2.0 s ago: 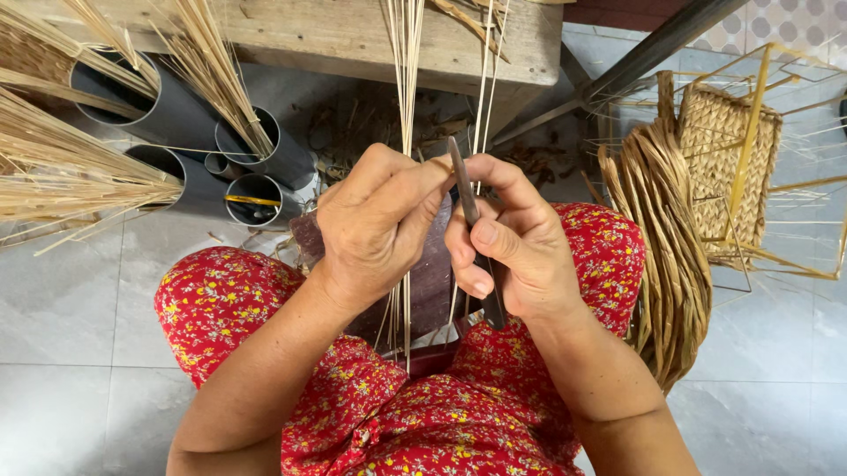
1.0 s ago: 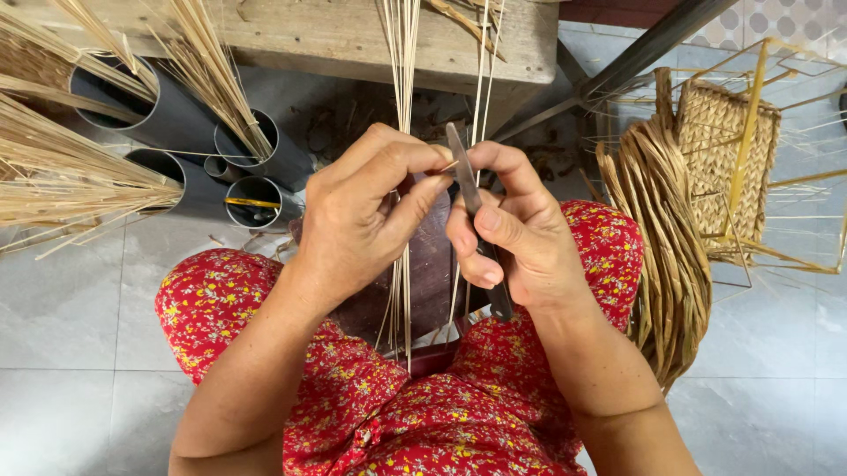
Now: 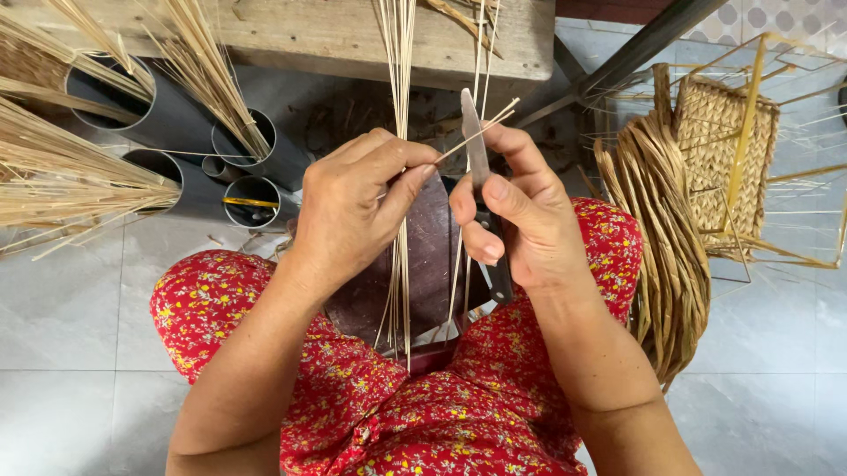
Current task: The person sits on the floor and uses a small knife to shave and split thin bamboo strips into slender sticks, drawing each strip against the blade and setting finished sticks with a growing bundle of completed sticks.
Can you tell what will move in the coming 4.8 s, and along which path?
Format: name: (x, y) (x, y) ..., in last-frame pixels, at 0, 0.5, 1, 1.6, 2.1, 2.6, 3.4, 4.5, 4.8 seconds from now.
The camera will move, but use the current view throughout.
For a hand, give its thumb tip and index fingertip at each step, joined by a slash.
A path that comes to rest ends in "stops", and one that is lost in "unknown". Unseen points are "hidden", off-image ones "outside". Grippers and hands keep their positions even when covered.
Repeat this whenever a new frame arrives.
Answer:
small black-handled knife: (484, 198) (484, 191) (451, 214) (439, 192) (427, 225) (441, 206) (435, 212) (435, 220) (440, 217)
thin split bamboo strip: (445, 155) (455, 149) (440, 137) (430, 118) (448, 90) (420, 116) (406, 118) (406, 132) (412, 131)
left hand: (429, 166)/(430, 150) (431, 170)/(432, 156) (429, 154)/(425, 112) (390, 108)/(369, 49) (438, 101)/(426, 95) (412, 123)/(407, 110) (408, 122)/(401, 113) (395, 147)/(405, 138) (412, 141)/(411, 138)
right hand: (499, 183)/(482, 132) (496, 176)/(477, 126) (450, 178)/(436, 147) (433, 159)/(420, 131) (395, 181)/(386, 163) (427, 161)/(418, 139) (416, 170)/(406, 151) (411, 187)/(401, 172) (416, 183)/(407, 170)

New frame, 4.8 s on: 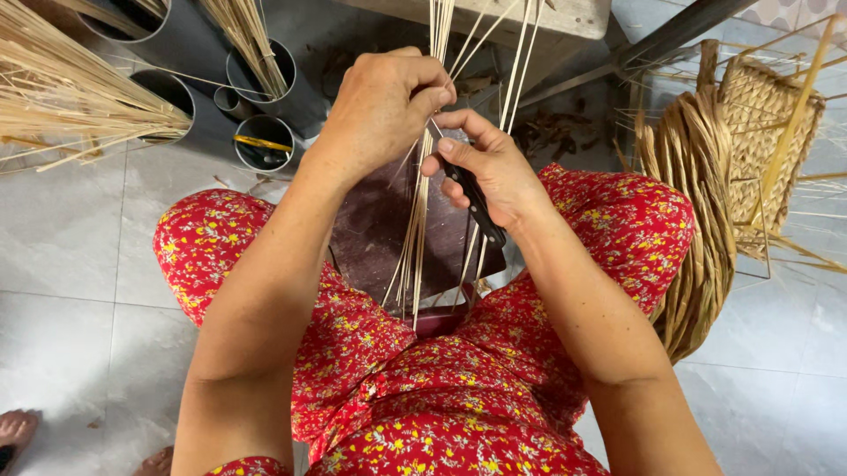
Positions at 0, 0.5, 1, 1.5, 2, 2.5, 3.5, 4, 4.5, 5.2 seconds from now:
small black-handled knife: (463, 180) (433, 220) (468, 175) (488, 160) (499, 165) (531, 126) (531, 158) (732, 222) (773, 244) (810, 256)
thin split bamboo strip: (447, 82) (416, 58) (345, 56) (398, 66) (373, 46) (381, 65) stops
long flat bamboo strip: (524, 73) (524, 73) (524, 73) (522, 91) (518, 95) (542, 103) (570, 160) outside outside (754, 207)
thin bamboo sliver: hidden hidden hidden hidden hidden hidden hidden (424, 207) (320, 238) (97, 209)
left hand: (446, 92)/(445, 90) (417, 38)/(419, 40) (344, 44)/(350, 43) (400, 183)/(402, 171) (402, 176)/(382, 167) (431, 159)/(420, 149) (508, 111)/(504, 104) (351, 154)/(346, 164) (205, 203)/(205, 214) outside
right hand: (443, 140)/(434, 125) (407, 190)/(396, 178) (459, 139)/(449, 127) (486, 119)/(492, 103) (487, 121)/(490, 127) (518, 93)/(524, 93) (506, 135)/(507, 136) (756, 188)/(742, 194) (827, 211)/(810, 213) outside

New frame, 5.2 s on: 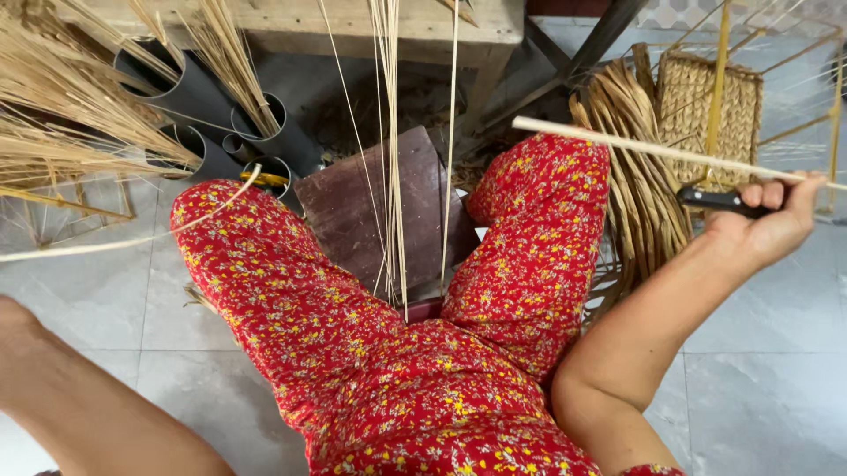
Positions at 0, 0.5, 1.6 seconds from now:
small black-handled knife: (781, 201) (661, 167) (540, 176)
long flat bamboo strip: (701, 159) (630, 141) hidden
thin bamboo sliver: (126, 243) (270, 150) hidden
left hand: outside (258, 231)/(233, 188) (196, 475)/outside
right hand: (839, 164)/(811, 170) (702, 126)/(688, 125) (561, 138)/(513, 134)

